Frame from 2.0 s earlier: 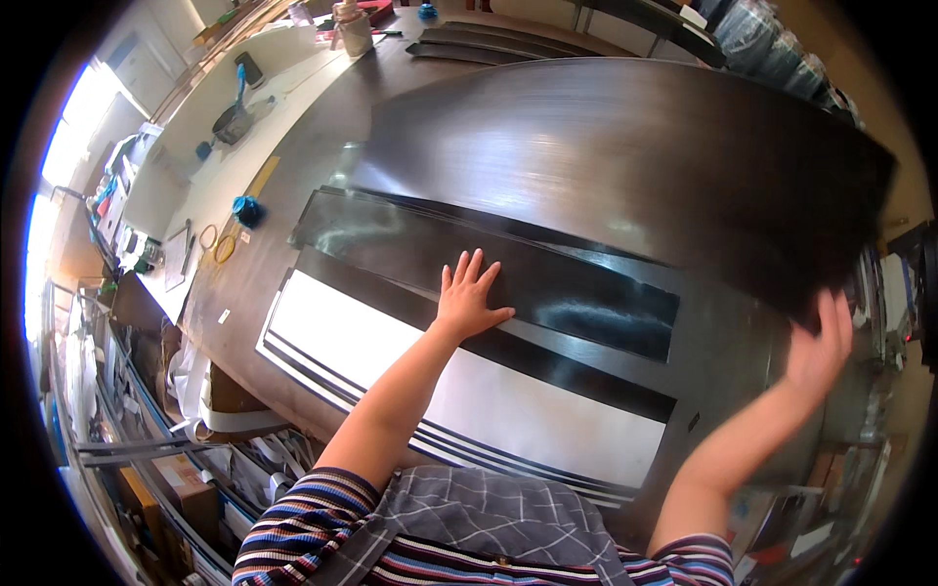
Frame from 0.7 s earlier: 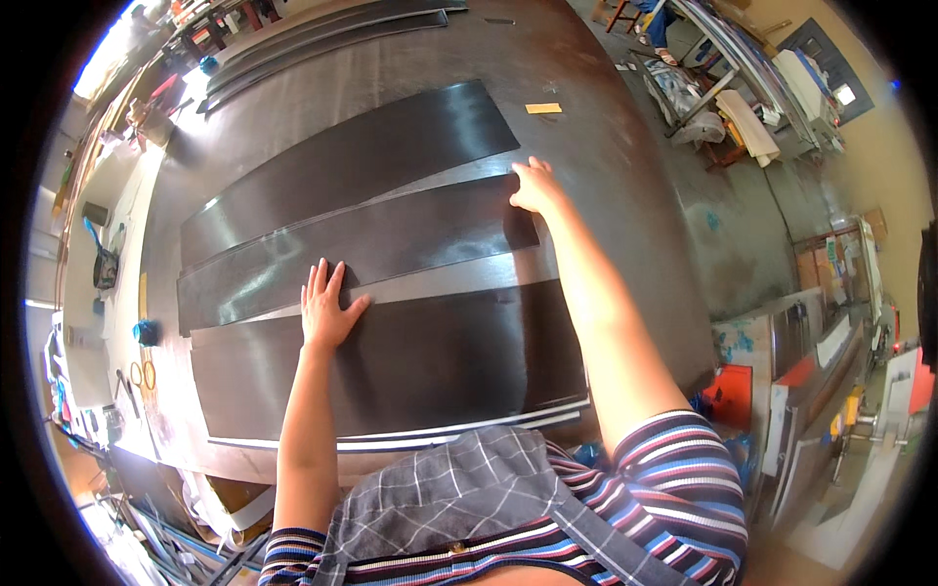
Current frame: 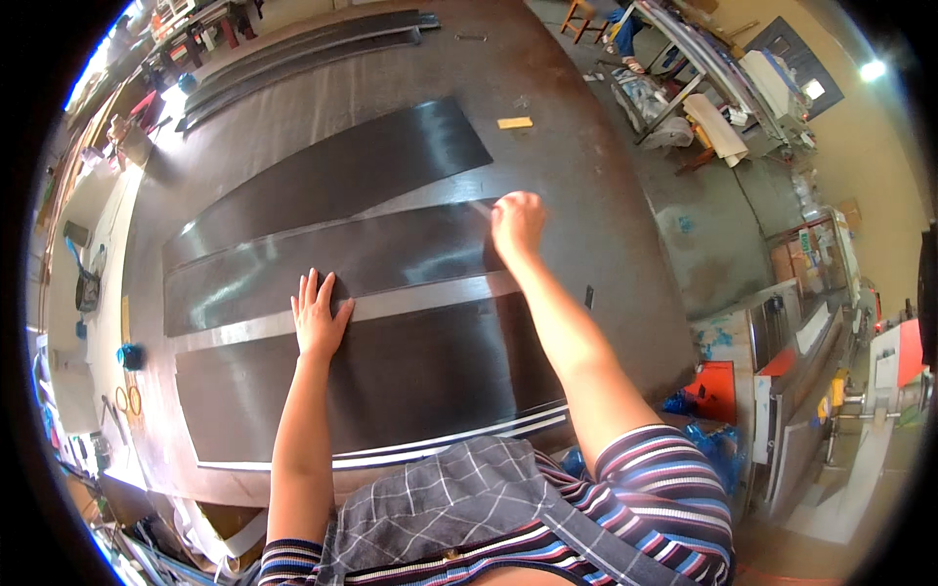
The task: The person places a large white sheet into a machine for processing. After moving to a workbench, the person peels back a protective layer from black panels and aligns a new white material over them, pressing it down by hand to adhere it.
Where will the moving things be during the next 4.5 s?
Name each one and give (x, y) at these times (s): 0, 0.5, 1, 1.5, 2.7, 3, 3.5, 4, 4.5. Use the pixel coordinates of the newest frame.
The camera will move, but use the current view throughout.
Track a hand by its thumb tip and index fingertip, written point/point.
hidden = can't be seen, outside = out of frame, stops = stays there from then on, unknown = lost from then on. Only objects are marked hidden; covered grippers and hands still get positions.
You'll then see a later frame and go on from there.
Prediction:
narrow black sheet with white back: (337, 264) (315, 242) (358, 220) (350, 316) (368, 346) (375, 343) (368, 359) (323, 369) (332, 355)
left hand: (348, 306)/(330, 278) (390, 322)/(383, 305) (356, 264)/(346, 248) (242, 285)/(244, 256) (260, 268)/(284, 251) (251, 298)/(261, 291) (271, 407)/(266, 396) (243, 414)/(240, 401) (288, 408)/(256, 393)
right hand: (493, 215)/(495, 216) (346, 126)/(372, 129) (722, 71)/(647, 37) (665, 303)/(656, 298) (645, 294)/(631, 292) (656, 299)/(645, 298) (646, 319)/(653, 310) (429, 327)/(425, 306) (404, 324)/(406, 320)

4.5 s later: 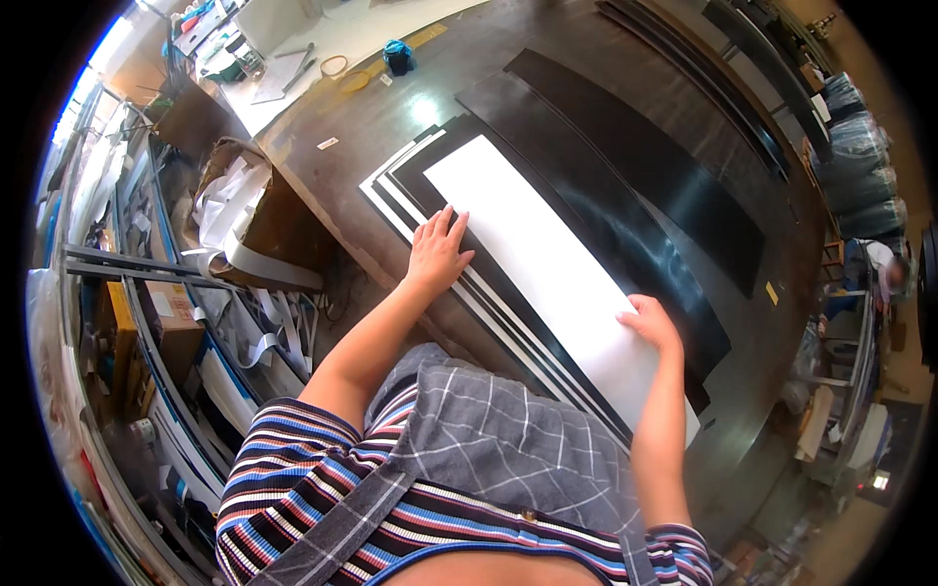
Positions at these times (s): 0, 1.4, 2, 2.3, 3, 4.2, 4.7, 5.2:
narrow black sheet with white back: (554, 271) (531, 262) (535, 269) (541, 279) (564, 308) (550, 315) stops
wide glossy black sheet: (660, 161) (660, 161) (660, 161) (660, 161) (660, 161) (660, 161) (682, 192) (694, 220)
left hand: (468, 253)/(463, 214) (433, 206)/(431, 186) (421, 196)/(416, 181) (418, 192)/(413, 178) (565, 343)/(574, 328) (547, 316)/(565, 285) (607, 195)/(610, 165) (613, 211)/(617, 181)
right hand: (618, 316)/(618, 314) (597, 295)/(600, 297) (628, 343)/(635, 337) (644, 363)/(653, 363) (628, 347)/(636, 341) (642, 418)/(670, 421) (730, 282)/(728, 283) (725, 314)/(733, 317)

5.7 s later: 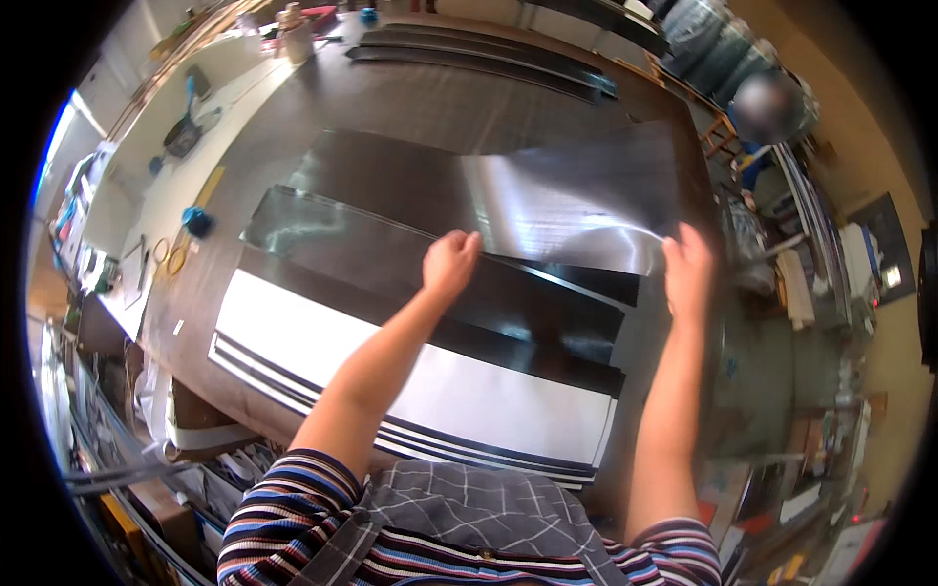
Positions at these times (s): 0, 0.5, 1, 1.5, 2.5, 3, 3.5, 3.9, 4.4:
wide glossy black sheet: (491, 202) (489, 290) (522, 385) stops
left hand: (475, 236)/(472, 245) (311, 258)/(323, 250) (316, 341)/(296, 321) (493, 310)/(500, 287) unknown
right hand: (671, 241)/(678, 220) (671, 420)/(676, 405) (606, 386)/(610, 380) (606, 298)/(616, 300) (614, 319)/(614, 312) (613, 321)/(612, 318) (613, 310)/(615, 312) (589, 320)/(607, 296) (679, 331)/(670, 321)

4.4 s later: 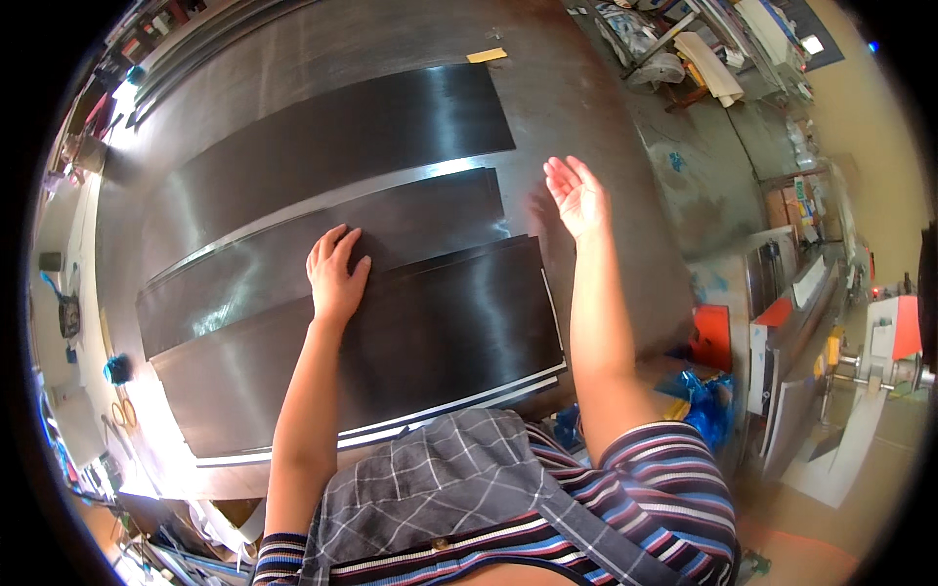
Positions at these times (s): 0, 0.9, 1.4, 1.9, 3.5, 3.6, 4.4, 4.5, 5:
narrow black sheet with white back: (325, 246) (325, 246) (325, 246) (325, 246) (325, 246) (325, 246) (289, 256) (274, 252) (135, 330)
stack of narrow black sheets: hidden hidden hidden hidden hidden hidden (376, 228) (360, 219) (287, 208)
left hand: (359, 258)/(354, 231) (228, 394)/(260, 333) (377, 496)/(389, 487) (315, 423)/(313, 411) (383, 243)/(379, 220) (383, 243)/(379, 220) (359, 228)/(343, 215) (323, 207)/(319, 207) unknown
right hand: (580, 163)/(567, 156) (361, 314)/(350, 309) (382, 283)/(350, 318) (420, 312)/(398, 341) (440, 182)/(441, 166) (441, 180)/(442, 165) (412, 151)/(392, 165) (374, 220)/(377, 203) (387, 218)/(391, 190)

